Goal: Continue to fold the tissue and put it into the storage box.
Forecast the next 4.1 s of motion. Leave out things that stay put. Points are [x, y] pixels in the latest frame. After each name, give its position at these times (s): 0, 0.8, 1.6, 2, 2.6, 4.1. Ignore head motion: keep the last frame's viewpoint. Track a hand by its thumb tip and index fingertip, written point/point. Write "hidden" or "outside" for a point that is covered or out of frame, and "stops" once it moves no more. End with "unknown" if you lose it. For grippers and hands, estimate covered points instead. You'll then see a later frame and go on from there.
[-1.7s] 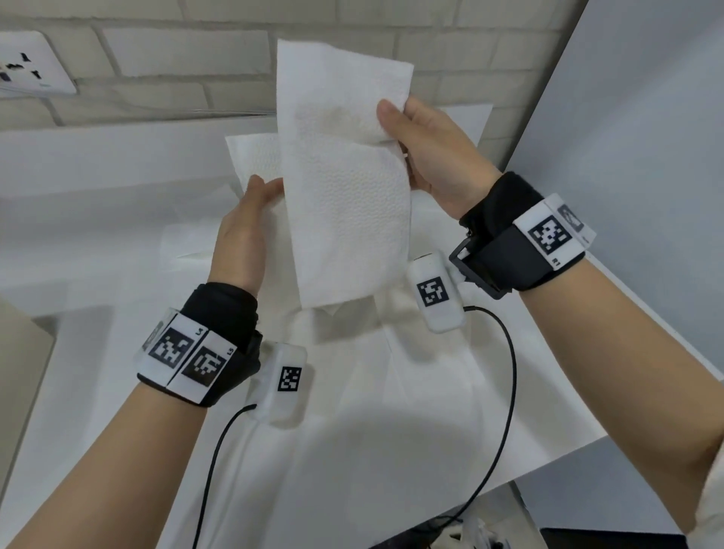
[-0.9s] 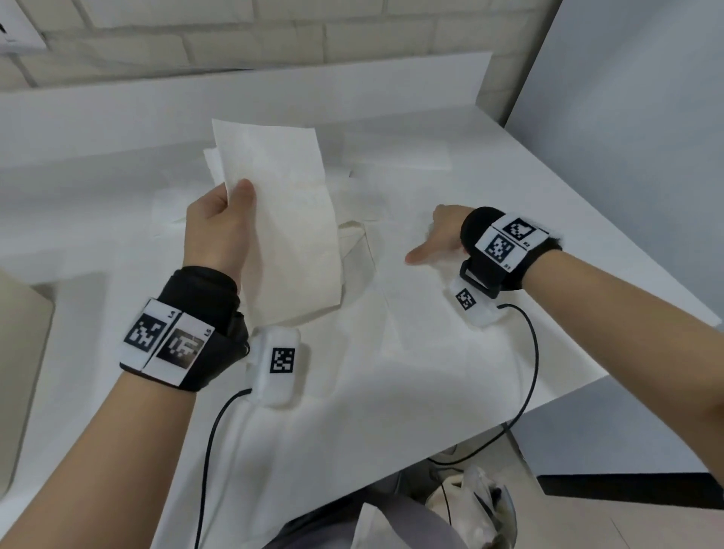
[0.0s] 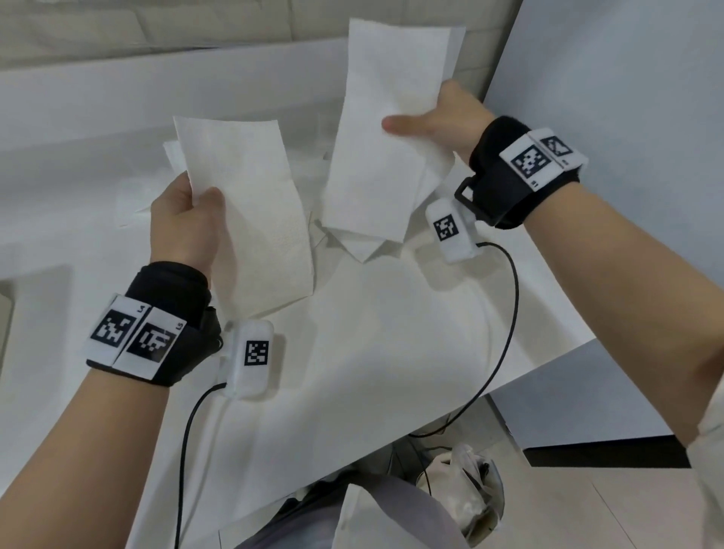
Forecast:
stack of white folded tissues: [251, 217] [304, 238] [269, 208] [303, 202] [292, 179] [344, 166]
left hand: [216, 195]/[235, 174] [275, 150]/[280, 182] [235, 157]/[265, 166] [256, 146]/[282, 162] [302, 199]/[240, 141] [318, 178]/[264, 133]
right hand: [379, 125]/[386, 106] [301, 97]/[288, 87] [350, 36]/[339, 38] [296, 117]/[301, 140] [311, 170]/[317, 147] [381, 167]/[380, 156]

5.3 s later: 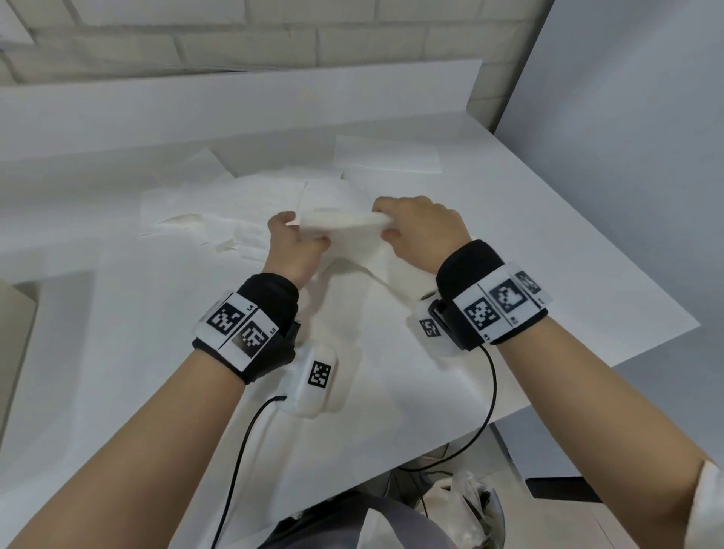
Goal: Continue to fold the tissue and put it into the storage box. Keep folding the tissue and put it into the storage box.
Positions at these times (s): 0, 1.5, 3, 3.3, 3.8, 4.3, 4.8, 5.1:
stack of white folded tissues: [353, 235] outside outside outside outside stops
stack of white folded tissues: hidden hidden hidden hidden hidden [238, 235] [238, 235] [266, 226]
left hand: [321, 238]/[290, 214] outside outside outside outside [177, 246]/[174, 239] [245, 248]/[240, 232] [246, 225]/[250, 212]
right hand: [391, 222]/[372, 207] outside outside outside outside [288, 263]/[285, 230] [298, 235]/[291, 237] [274, 213]/[274, 214]

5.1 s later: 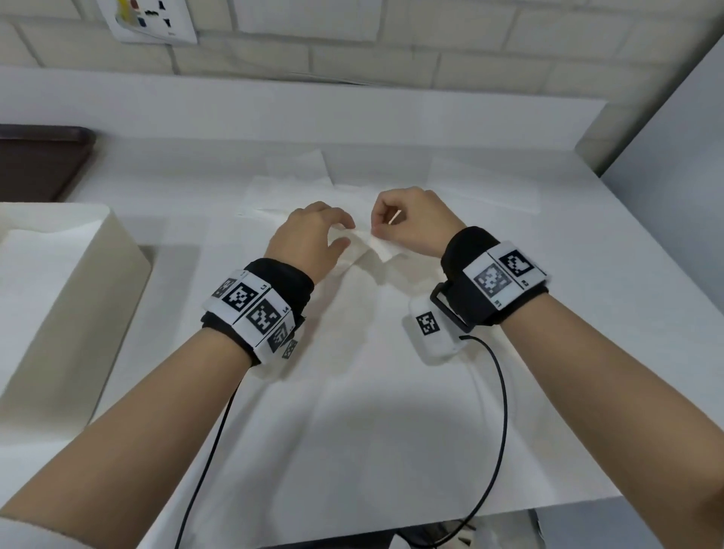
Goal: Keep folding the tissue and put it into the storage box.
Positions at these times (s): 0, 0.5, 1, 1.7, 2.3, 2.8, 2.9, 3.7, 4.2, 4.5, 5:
stack of white folded tissues: [368, 241] [363, 251] [384, 193] [379, 169] [383, 185] [374, 159] [369, 170] [374, 198] [348, 199] [352, 228] [339, 176]
left hand: [344, 234]/[349, 222] [340, 217]/[365, 201] [357, 180]/[319, 137] [347, 141]/[342, 137] [251, 152]/[241, 159] [227, 165]/[260, 128] [251, 140]/[283, 118] [207, 111]/[232, 137] [293, 128]/[320, 147] [321, 155]/[340, 161] [242, 162]/[258, 153]
right hand: [374, 228]/[375, 230] [354, 270]/[364, 229] [405, 160]/[402, 146] [396, 116]/[405, 104] [414, 113]/[419, 119] [423, 54]/[428, 69] [413, 64]/[414, 73] [402, 146]/[415, 121] [372, 133]/[367, 95] [363, 179]/[362, 113] [420, 77]/[410, 63]

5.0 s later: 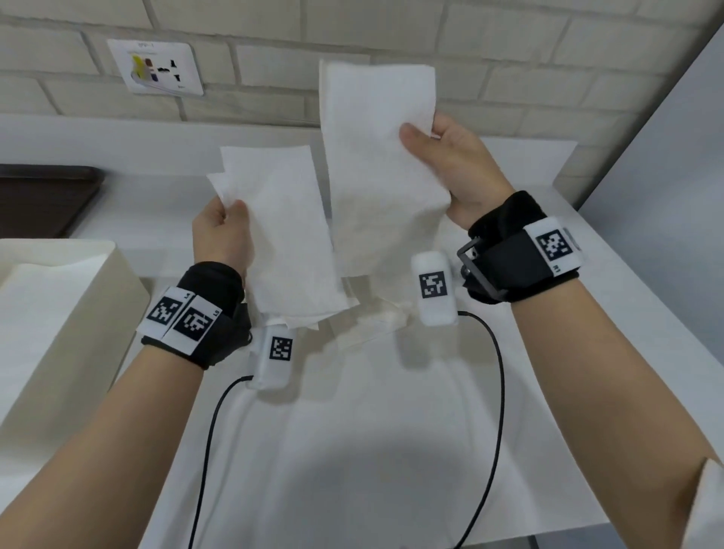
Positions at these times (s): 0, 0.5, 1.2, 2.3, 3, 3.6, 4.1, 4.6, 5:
stack of white folded tissues: [328, 215] [322, 257] [313, 260] [299, 226] [303, 239] [314, 216] [315, 241] [328, 228] [346, 255]
left hand: [240, 202]/[255, 194] [274, 209]/[294, 212] [284, 255]/[283, 255] [290, 233]/[276, 216] [292, 237]/[273, 211] [302, 221]/[278, 191] [308, 248]/[288, 210] [322, 228]/[313, 202] [321, 231]/[323, 217]
right hand: [398, 131]/[389, 120] [350, 196]/[364, 187] [337, 228]/[342, 221] [324, 228]/[331, 217] [324, 237]/[331, 223] [330, 228]/[348, 207] [347, 208]/[337, 165] [359, 226]/[360, 211] [369, 248]/[368, 242]

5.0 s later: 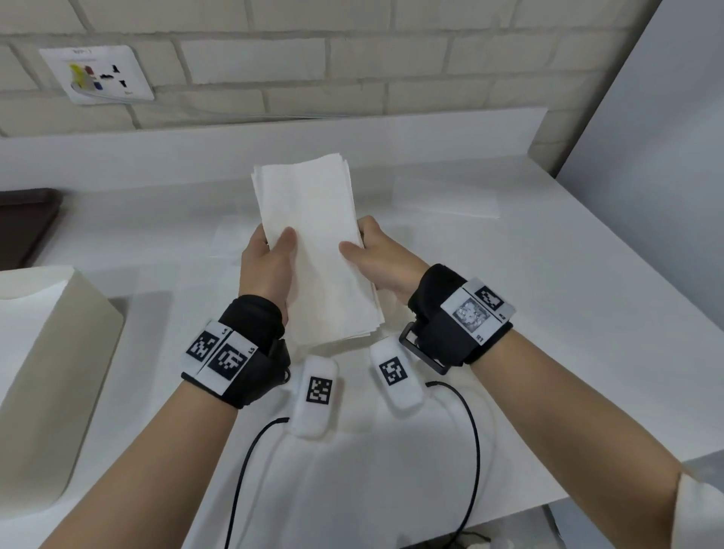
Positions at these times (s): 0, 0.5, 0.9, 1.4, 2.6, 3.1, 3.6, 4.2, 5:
stack of white folded tissues: [320, 251] [339, 225] [324, 267] [285, 302] [226, 297] [98, 344] outside outside outside
left hand: [290, 229]/[292, 215] [322, 226]/[312, 200] [280, 237]/[211, 176] [270, 311]/[277, 292] [198, 298]/[188, 277] [69, 367]/[93, 326] outside outside outside
right hand: [341, 241]/[342, 235] [368, 216]/[360, 223] [338, 227]/[333, 224] [343, 287]/[310, 274] [254, 232]/[239, 211] [119, 242]/[79, 220] [23, 251]/outside [27, 302]/[28, 300] [57, 303]/[54, 294]

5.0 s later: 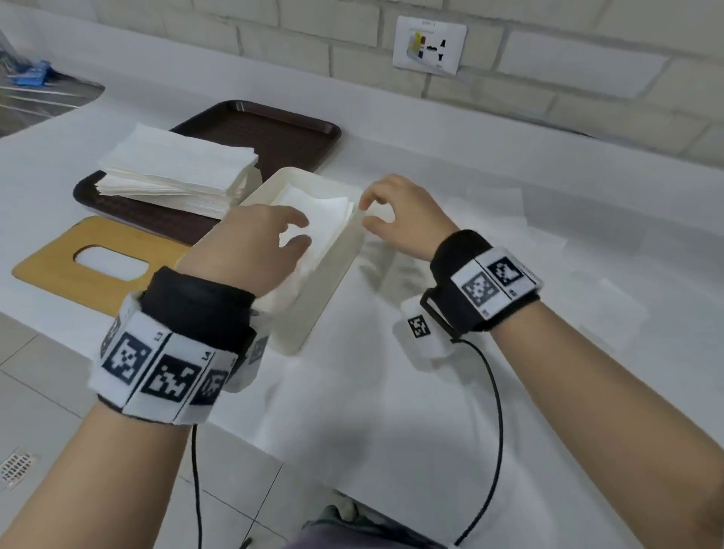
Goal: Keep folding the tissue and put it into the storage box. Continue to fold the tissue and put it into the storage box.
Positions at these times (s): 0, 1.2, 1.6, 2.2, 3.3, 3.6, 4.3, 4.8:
small bunch of white tissues: hidden [525, 294] [533, 295] [588, 253] [639, 248] [623, 269] [588, 284] [579, 292]
single white tissue: outside outside outside outside outside outside [716, 277] [669, 294]
left hand: [310, 228]/[313, 215] [513, 306]/[516, 268] [497, 306]/[484, 281] [527, 248]/[520, 211] [613, 192]/[615, 164] [620, 230]/[594, 223] [569, 256]/[555, 217] [550, 271]/[548, 226]
right hand: [361, 216]/[358, 209] [556, 309]/[548, 301] [580, 305]/[574, 291] [666, 245]/[646, 233] [685, 217]/[686, 232] [656, 240]/[666, 256] [691, 311]/[718, 292] [673, 317]/[686, 309]

